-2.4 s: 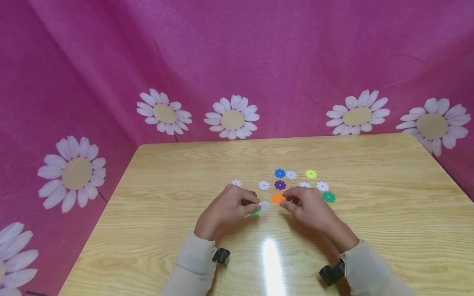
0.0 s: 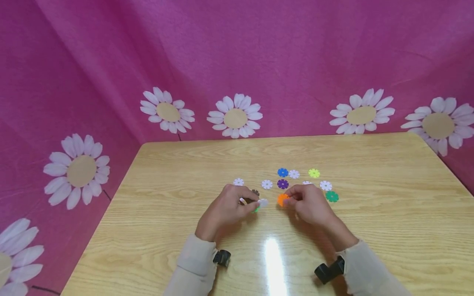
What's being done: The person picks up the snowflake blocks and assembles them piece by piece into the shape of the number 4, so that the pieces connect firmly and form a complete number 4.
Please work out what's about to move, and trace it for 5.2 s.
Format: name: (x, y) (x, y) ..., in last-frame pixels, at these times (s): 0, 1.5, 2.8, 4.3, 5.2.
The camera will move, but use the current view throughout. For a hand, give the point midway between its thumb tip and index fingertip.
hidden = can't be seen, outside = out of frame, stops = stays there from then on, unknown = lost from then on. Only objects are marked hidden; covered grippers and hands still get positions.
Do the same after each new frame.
left hand: (262, 202) (268, 204) (273, 207) (267, 206) (268, 206)
right hand: (286, 199) (285, 205) (282, 206) (305, 186) (308, 188)

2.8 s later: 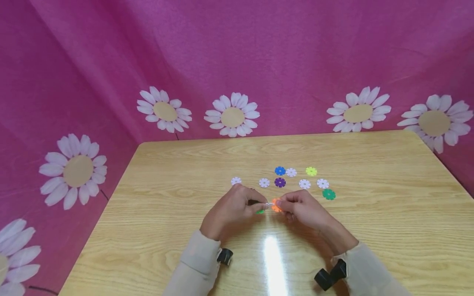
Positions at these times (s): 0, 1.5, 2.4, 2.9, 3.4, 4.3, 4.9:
white snowflake block: (304, 184) (304, 184) (303, 183) (302, 184) (303, 186) (297, 192) (287, 197)
right hand: (279, 204) (302, 184) (305, 186) (304, 186) (303, 187) (296, 192) (287, 197)

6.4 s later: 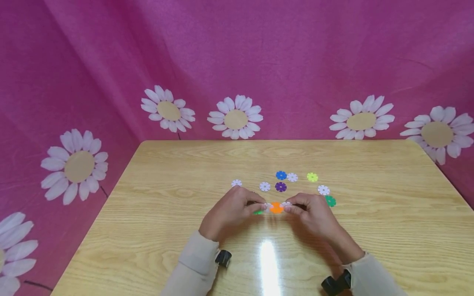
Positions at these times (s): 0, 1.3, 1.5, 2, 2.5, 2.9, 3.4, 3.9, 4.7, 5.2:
chain of white, yellow and green snowflake blocks: (258, 212) (263, 205) (265, 205) (265, 206) (263, 207) (259, 210) (250, 212) stops
orange snowflake block: (277, 208) (292, 207) (294, 207) (294, 210) (291, 214) (284, 217) (276, 218) stops
white snowflake block: (286, 205) (303, 206) (305, 207) (304, 209) (300, 214) (293, 217) (284, 216) stops
left hand: (268, 206) (252, 205) (250, 206) (250, 204) (249, 202) (245, 205) (238, 207) stops
right hand: (284, 205) (299, 205) (302, 205) (300, 207) (296, 213) (290, 216) (281, 216) (288, 205) (286, 185) (282, 188)

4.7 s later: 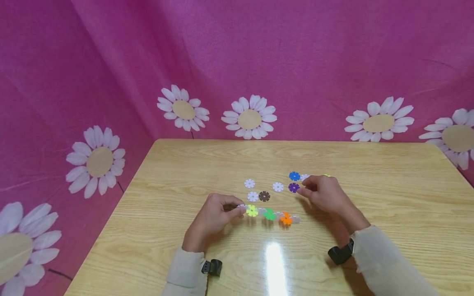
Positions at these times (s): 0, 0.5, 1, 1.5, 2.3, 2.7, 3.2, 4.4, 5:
purple snowflake block: (294, 187) (293, 187) (294, 187) (296, 189) (298, 193) (295, 193) (288, 195) (261, 200) (260, 203)
right hand: (300, 186) (296, 189) (295, 187) (298, 189) (298, 190) (297, 191) (290, 194) (265, 198) (263, 201)

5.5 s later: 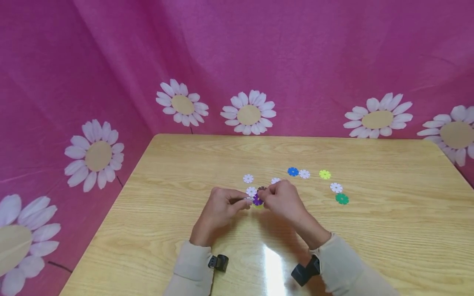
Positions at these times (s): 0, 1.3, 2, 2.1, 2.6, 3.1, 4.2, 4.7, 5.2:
orange snowflake block: hidden (293, 214) (289, 214) (288, 214) (283, 213) stops
purple snowflake block: (258, 199) (257, 202) (254, 203) (253, 202) (248, 203) stops
left hand: (254, 198) (254, 202) (250, 203) (249, 203) (245, 203) stops
right hand: (263, 196) (270, 187) (269, 183) (269, 183) (267, 190) (263, 193) (266, 192) (270, 194) (272, 191)

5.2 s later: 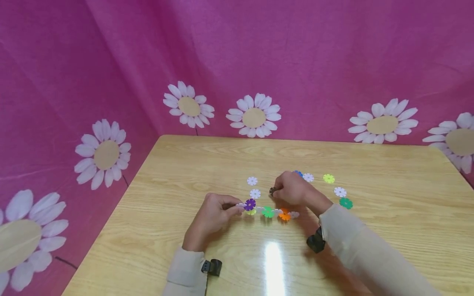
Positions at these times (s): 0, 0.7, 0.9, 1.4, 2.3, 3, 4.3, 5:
brown snowflake block: (273, 192) (266, 195) (262, 197) (258, 199) (258, 200) (255, 200) stops
right hand: (276, 194) (268, 196) (264, 197) (261, 199) (260, 199) (260, 200) (283, 178) (280, 186)

